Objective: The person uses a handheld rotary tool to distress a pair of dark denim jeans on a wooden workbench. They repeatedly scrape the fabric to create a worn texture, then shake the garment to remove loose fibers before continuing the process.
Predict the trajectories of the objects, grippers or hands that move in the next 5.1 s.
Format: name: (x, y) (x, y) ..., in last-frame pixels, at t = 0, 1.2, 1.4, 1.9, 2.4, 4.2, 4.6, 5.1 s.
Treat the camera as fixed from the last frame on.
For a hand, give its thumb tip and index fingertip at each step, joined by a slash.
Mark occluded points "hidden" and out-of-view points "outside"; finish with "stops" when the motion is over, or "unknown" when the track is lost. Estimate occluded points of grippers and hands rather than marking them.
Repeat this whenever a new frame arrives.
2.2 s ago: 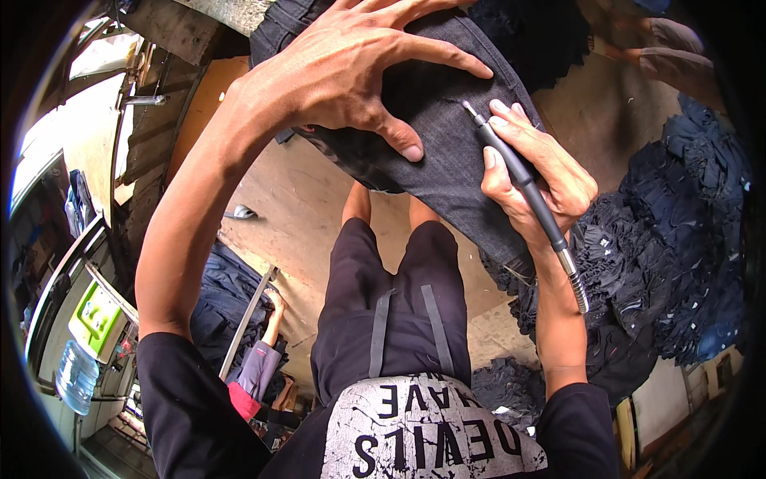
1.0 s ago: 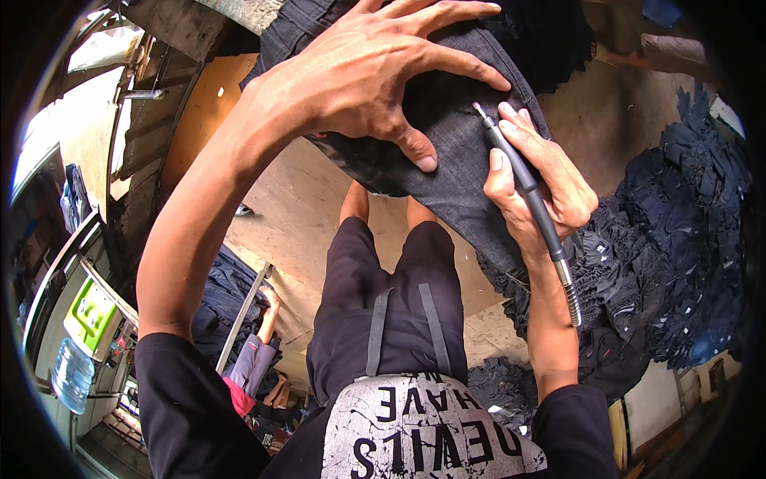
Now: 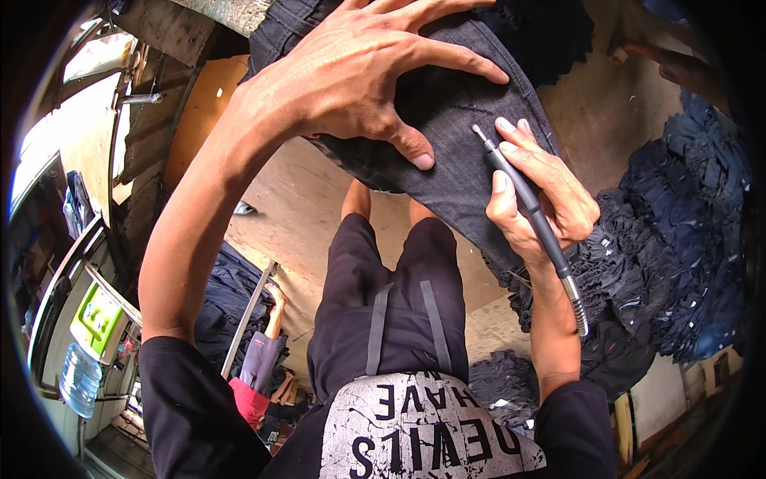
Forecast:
black handheld rotary tool: (531, 206) (654, 286) (642, 257) (520, 210) (469, 175) (497, 220) (475, 196) (479, 201)
dark denim jeans: (443, 122) (575, 236) (528, 196) (461, 105) (418, 71) (436, 117) (430, 104) (431, 108)
left hand: (429, 163)/(497, 76) (544, 209)/(529, 193) (473, 95)/(451, 83) (403, 114)/(369, 63) (338, 34)/outside (394, 174)/(435, 90) (395, 165)/(442, 73) unknown
right hand: (507, 171)/(505, 142) (669, 261)/(672, 263) (639, 229)/(651, 233) (466, 185)/(515, 173) (410, 124)/(446, 104) (469, 182)/(465, 155) (442, 158)/(440, 131) (445, 166)/(442, 138)

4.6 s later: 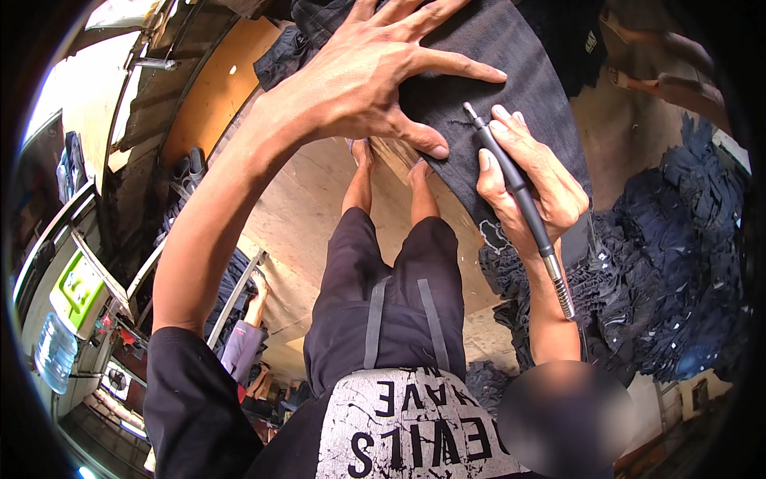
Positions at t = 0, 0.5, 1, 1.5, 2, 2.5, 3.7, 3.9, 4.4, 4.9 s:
black handheld rotary tool: (519, 187) (522, 192) (522, 202) (524, 213) (606, 266) (592, 235) (447, 354) (432, 350) (484, 364) (559, 326)
dark denim jeans: (473, 102) (473, 105) (473, 109) (476, 112) (463, 69) (471, 97) (278, 91) (281, 82) (299, 87) (299, 87)
right hand: (491, 149)/(497, 124) (492, 157)/(497, 130) (493, 170)/(498, 144) (498, 178)/(497, 152) (615, 224)/(615, 199) (603, 216)/(608, 213) (445, 309)/(455, 307) (423, 312)/(432, 311) (493, 337)/(502, 341) (565, 303)/(573, 311)

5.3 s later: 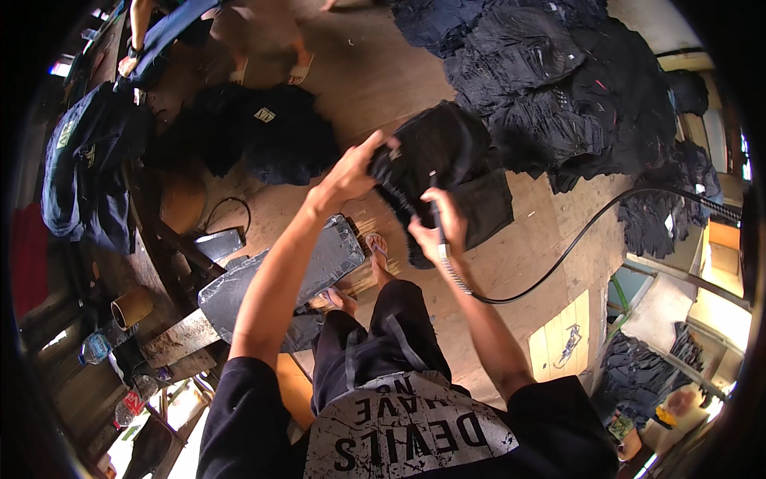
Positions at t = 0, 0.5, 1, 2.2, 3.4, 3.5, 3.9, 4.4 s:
black handheld rotary tool: (437, 213) (304, 282) (254, 321) (267, 248) (264, 286) (264, 287) (264, 286) (265, 280)
dark denim jeans: (445, 168) (324, 223) (285, 262) (271, 272) (292, 267) (294, 268) (296, 266) hidden
left hand: (380, 177)/(391, 152) (254, 262)/(257, 229) (198, 277)/(196, 264) (183, 307)/(192, 288) (259, 311)/(231, 279) stops
right hand: (418, 218)/(425, 196) (295, 293)/(289, 277) (240, 326)/(238, 310) (254, 264)/(248, 238) (258, 293)/(244, 291) (258, 293)/(244, 291) (259, 288)/(244, 287) (260, 280)/(243, 279)

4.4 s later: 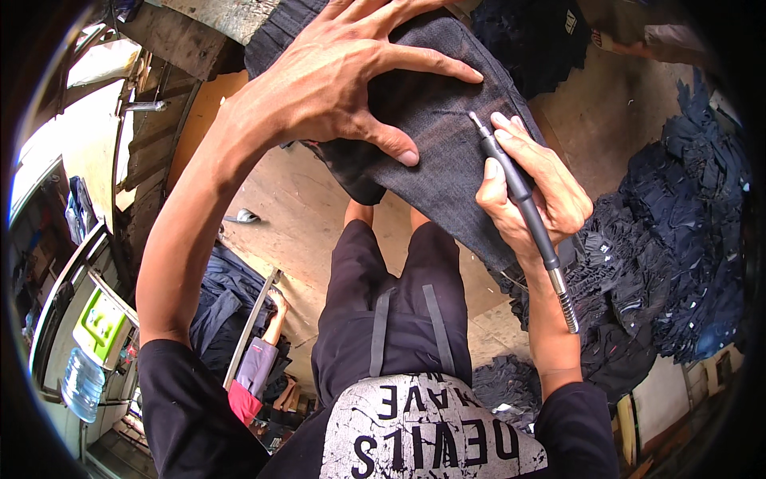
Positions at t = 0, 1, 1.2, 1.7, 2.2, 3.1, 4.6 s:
black handheld rotary tool: (522, 194) (512, 178) (514, 182) (514, 188) (520, 200) (573, 215) (469, 192)
dark denim jeans: hidden hidden hidden hidden (431, 129) (397, 114) (426, 109)
right hand: (499, 159)/(501, 129) (487, 144)/(488, 109) (491, 150)/(489, 114) (492, 158)/(490, 124) (495, 170)/(491, 140) (555, 182)/(572, 183) (411, 153)/(475, 137)

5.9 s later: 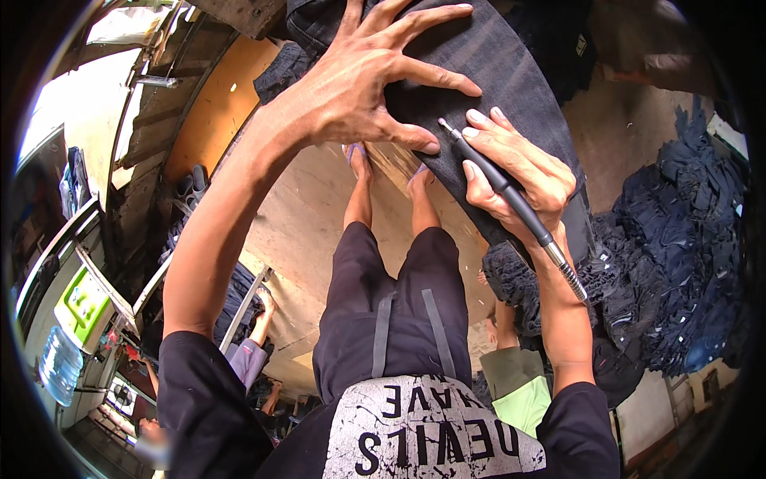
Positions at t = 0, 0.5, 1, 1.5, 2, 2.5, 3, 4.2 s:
black handheld rotary tool: (505, 189) (516, 194) (527, 189) (503, 174) (509, 188) (508, 197) (540, 194) (615, 376)
dark denim jeans: (467, 105) (464, 111) (464, 110) (465, 108) (464, 113) (464, 111) (464, 109) (563, 285)
right hand: (474, 157)/(470, 134) (487, 159)/(488, 132) (500, 156)/(499, 126) (475, 143)/(479, 118) (482, 160)/(483, 132) (485, 168)/(484, 136) (531, 166)/(527, 138) (630, 352)/(634, 354)

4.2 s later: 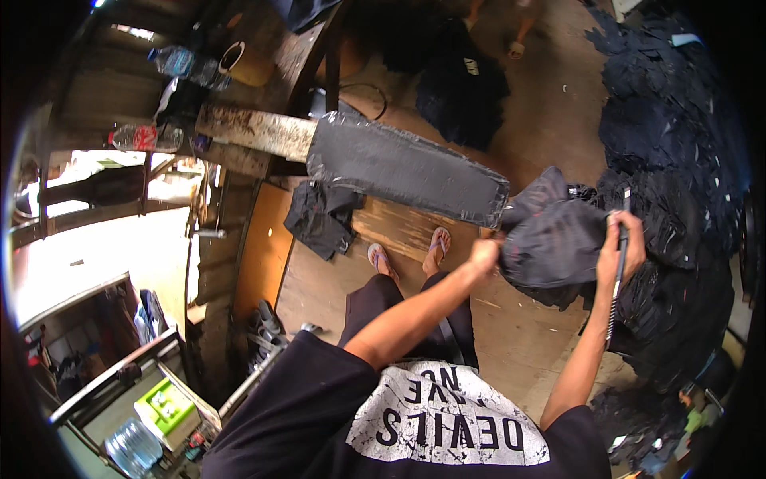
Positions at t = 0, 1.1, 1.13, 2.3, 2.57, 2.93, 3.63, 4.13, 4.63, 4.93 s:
black handheld rotary tool: (622, 249) (446, 319) (445, 319) (588, 271) (550, 261) (388, 180) (477, 174) (451, 153) (448, 154) (398, 162)
dark denim jeans: (553, 237) (296, 223) (296, 223) hidden hidden hidden hidden hidden hidden hidden
dark denim jeans: hidden (461, 262) (461, 262) (604, 232) (589, 234) (416, 171) (368, 160) (343, 145) stops
left hand: (507, 231)/(506, 234) (277, 251)/(262, 239) (280, 254)/(265, 242) (580, 244)/(598, 219) (526, 185)/(547, 191) (371, 131)/(394, 119) (384, 150)/(403, 151) (332, 113)/(341, 112) (365, 173)/(365, 148) (363, 172)/(366, 132)
right hand: (614, 219)/(617, 216) (429, 298)/(434, 296) (430, 297)/(435, 294) (569, 249)/(594, 250) (537, 247)/(558, 240) (367, 186)/(384, 170) (456, 157)/(477, 144) (419, 145)/(442, 123) (424, 131)/(424, 127) (380, 158)/(376, 145)

